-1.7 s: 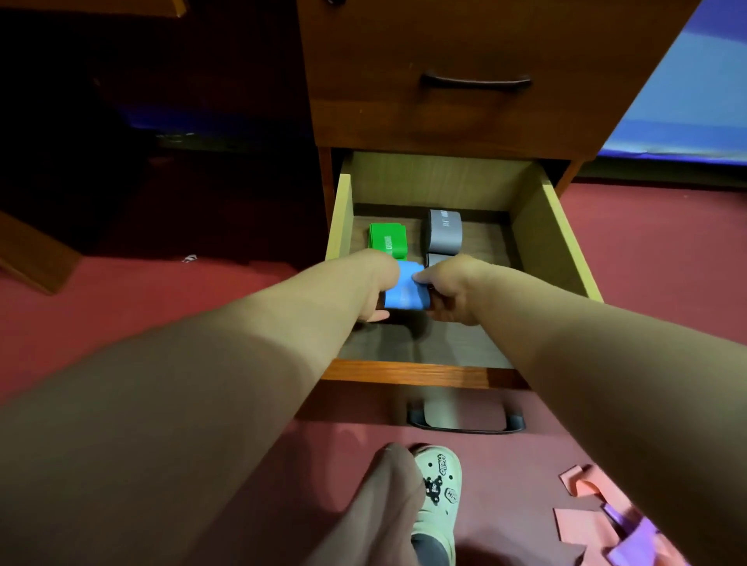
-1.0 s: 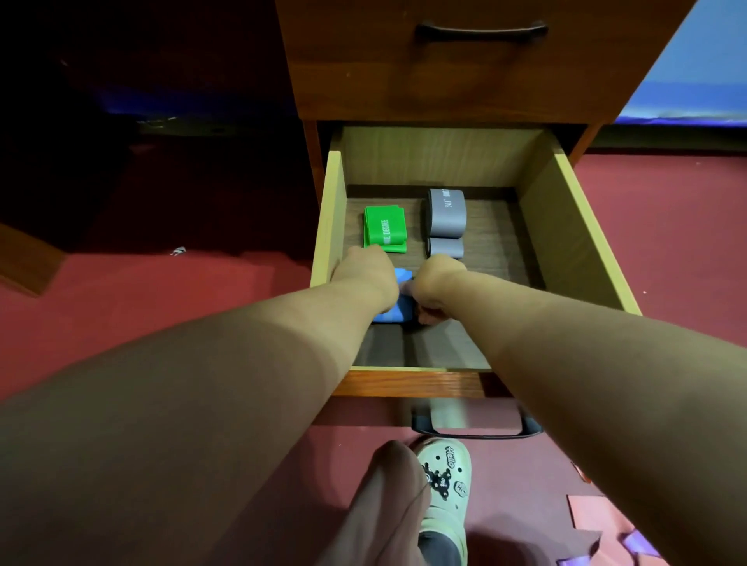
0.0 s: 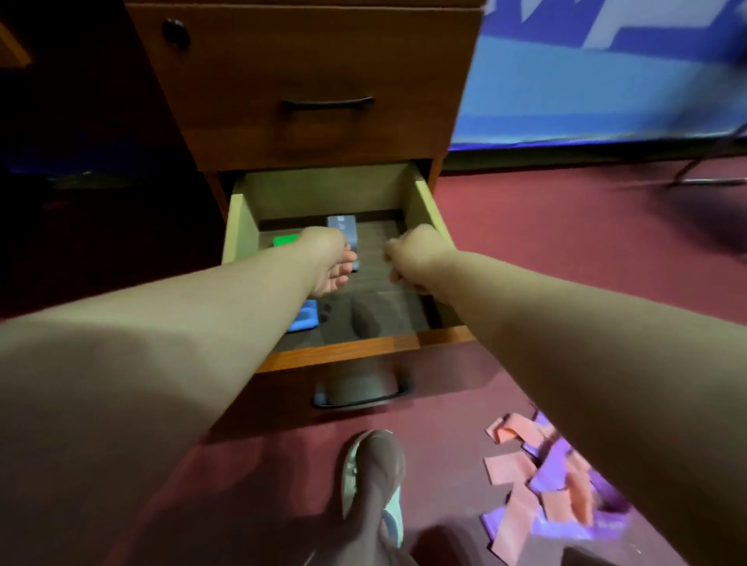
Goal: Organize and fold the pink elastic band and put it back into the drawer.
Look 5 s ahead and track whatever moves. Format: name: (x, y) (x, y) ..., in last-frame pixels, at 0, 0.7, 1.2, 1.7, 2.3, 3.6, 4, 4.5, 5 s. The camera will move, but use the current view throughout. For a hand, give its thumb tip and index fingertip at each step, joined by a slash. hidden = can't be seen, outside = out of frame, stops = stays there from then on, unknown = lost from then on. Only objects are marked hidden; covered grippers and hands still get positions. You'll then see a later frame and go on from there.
left hand: (341, 247)/(354, 249) (669, 389)/(685, 396) (570, 433)/(574, 442) (505, 463)/(508, 469) (495, 500)/(501, 486) (490, 481)/(503, 475) (510, 470)/(516, 470) (505, 449)/(506, 443) (515, 438)/(527, 453)
right hand: (388, 247)/(389, 257) (704, 448)/(693, 463) (583, 480)/(579, 486) (531, 488)/(524, 480) (510, 510)/(491, 492) (524, 505)/(504, 490) (516, 488)/(521, 463) (513, 469)/(513, 478) (510, 455)/(507, 461)

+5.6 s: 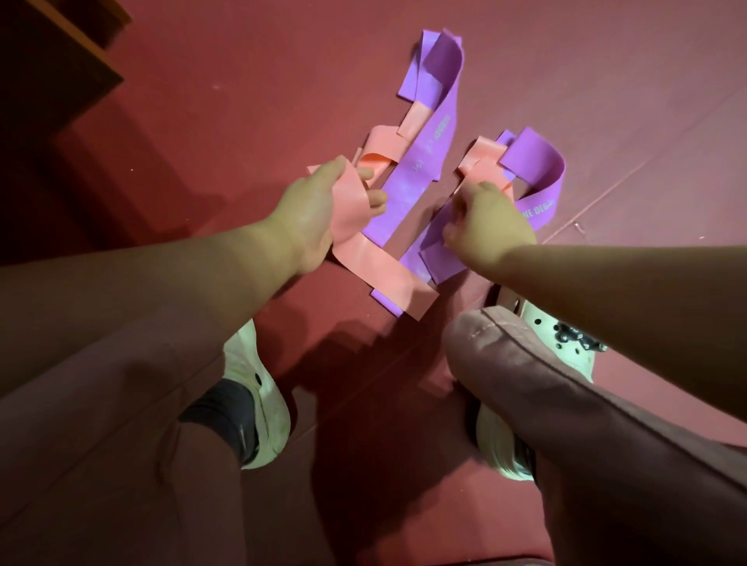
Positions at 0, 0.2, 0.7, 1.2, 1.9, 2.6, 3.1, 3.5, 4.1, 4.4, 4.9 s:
pink elastic band: (360, 245) (362, 246) (365, 248) (358, 246) (355, 246) (354, 246) (336, 215) (349, 249) (354, 260) (409, 297) (409, 296)
pink elastic band: (482, 170) (476, 174) (467, 188) (421, 198) (408, 201) (410, 197) (372, 244) (382, 219) (372, 232) (351, 203) (358, 239)
left hand: (341, 159)/(370, 177) (347, 165)/(379, 185) (349, 173)/(381, 188) (338, 171)/(371, 185) (338, 171)/(371, 187) (336, 168)/(368, 183) (327, 159)/(359, 175) (319, 150)/(369, 177) (349, 162)/(385, 177) (302, 111)/(345, 126) (304, 118)/(347, 129)
right hand: (454, 227)/(455, 217) (441, 229)/(466, 206) (445, 234)/(440, 222) (409, 199)/(396, 174) (392, 216)/(373, 201) (402, 203)/(400, 203) (361, 240)/(354, 242) (371, 192)/(359, 189) (362, 206)/(363, 216) (367, 250)/(375, 258) (359, 281)/(362, 293)

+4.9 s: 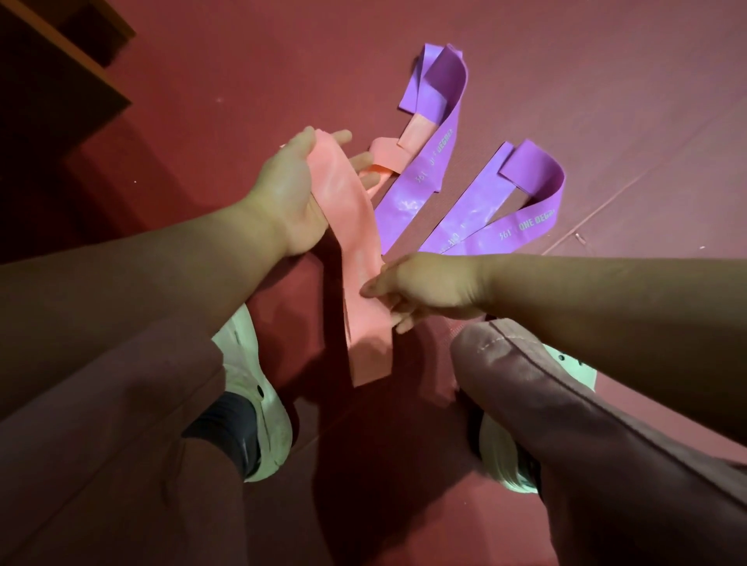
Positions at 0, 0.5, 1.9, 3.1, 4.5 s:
pink elastic band: (360, 251) (355, 243) (358, 247) (357, 248) (375, 296)
pink elastic band: (392, 152) (392, 152) (382, 153) (378, 147) (351, 203)
left hand: (307, 132)/(348, 143) (311, 149)/(349, 163) (328, 167)/(363, 183) (331, 173)/(365, 190) (305, 156)/(349, 175)
right hand: (360, 293)/(364, 304) (410, 239)/(410, 256) (407, 196)/(380, 173) (401, 193)/(363, 157) (364, 206)/(328, 150)

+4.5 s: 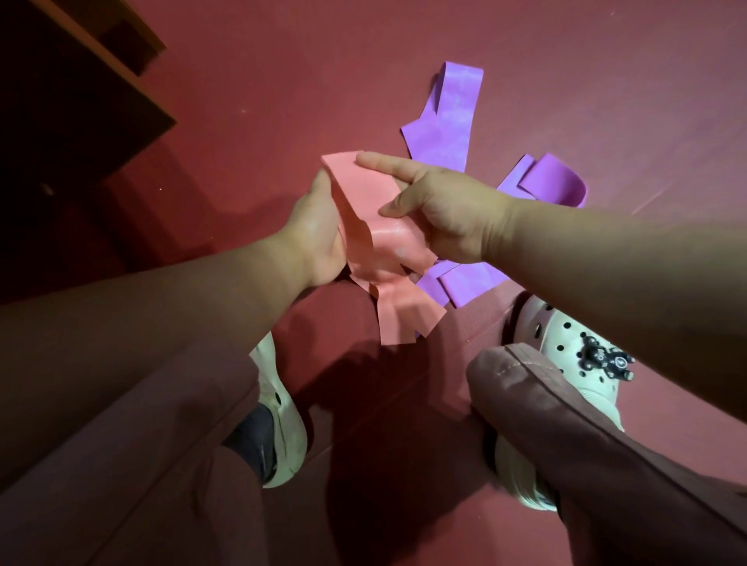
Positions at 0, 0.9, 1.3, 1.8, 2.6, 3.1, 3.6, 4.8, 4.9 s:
pink elastic band: (376, 216) (375, 232) (377, 215) (421, 23) hidden hidden hidden hidden hidden
left hand: (328, 167)/(370, 186) (352, 171)/(382, 190) (344, 133)/(385, 150) outside unknown
right hand: (386, 217)/(352, 163) (384, 239)/(351, 202) (402, 234)/(411, 207) (440, 160)/(417, 162) unknown

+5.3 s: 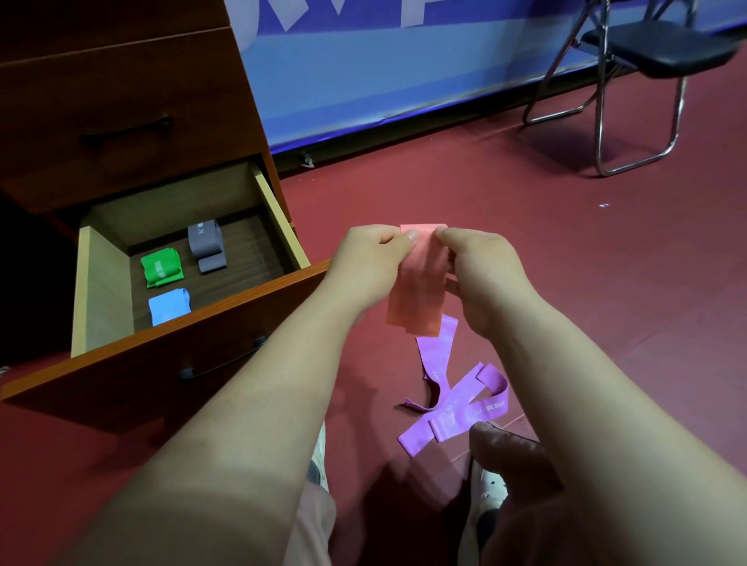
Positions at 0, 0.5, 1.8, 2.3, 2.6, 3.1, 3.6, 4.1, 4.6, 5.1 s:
pink elastic band: (419, 278) (423, 275) (419, 256) (419, 254) (412, 248) (401, 252) (428, 254) (431, 261) (426, 269) (422, 270)
left hand: (417, 226)/(399, 260) (419, 232)/(399, 267) (420, 206)/(421, 216) (413, 202)/(417, 202) (404, 193)/(406, 195) (376, 186)/(373, 200) (407, 211)/(407, 223) (424, 236)/(422, 215) (419, 240)/(419, 213) (413, 234)/(419, 217)
right hand: (435, 239)/(424, 250) (449, 255)/(435, 257) (449, 216)/(434, 212) (434, 224)/(437, 204) (424, 235)/(406, 238) (415, 243)/(398, 251) (443, 227)/(431, 236) (448, 230)/(441, 231) (437, 235)/(430, 236) (432, 243)/(429, 241)

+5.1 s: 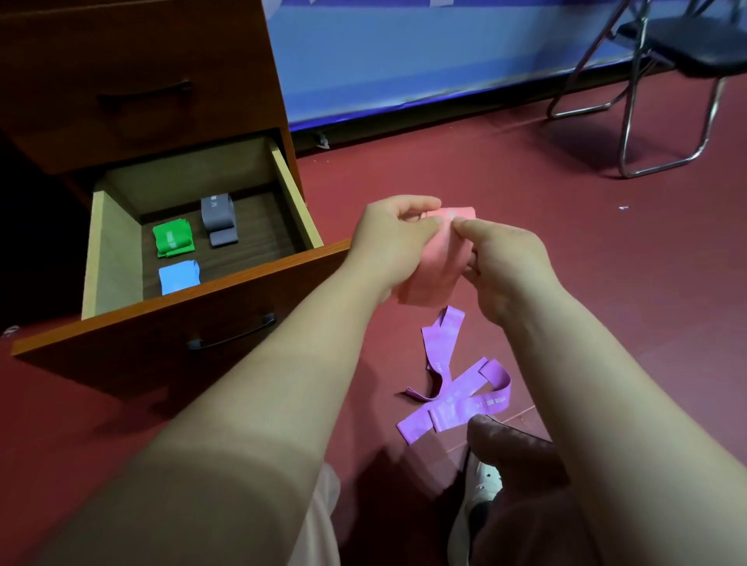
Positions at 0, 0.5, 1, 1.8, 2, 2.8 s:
pink elastic band: (440, 257) (447, 259) (440, 254) (439, 246) (448, 224) (428, 241)
left hand: (434, 219)/(441, 201) (445, 256)/(440, 212) (437, 236)/(441, 219) (442, 211)/(435, 229) (436, 205)/(434, 225) (415, 197)/(420, 210)
right hand: (452, 229)/(450, 227) (461, 220)/(463, 208) (454, 246)/(456, 211) (453, 234)/(460, 209) (451, 247)/(438, 211) (426, 239)/(409, 233)

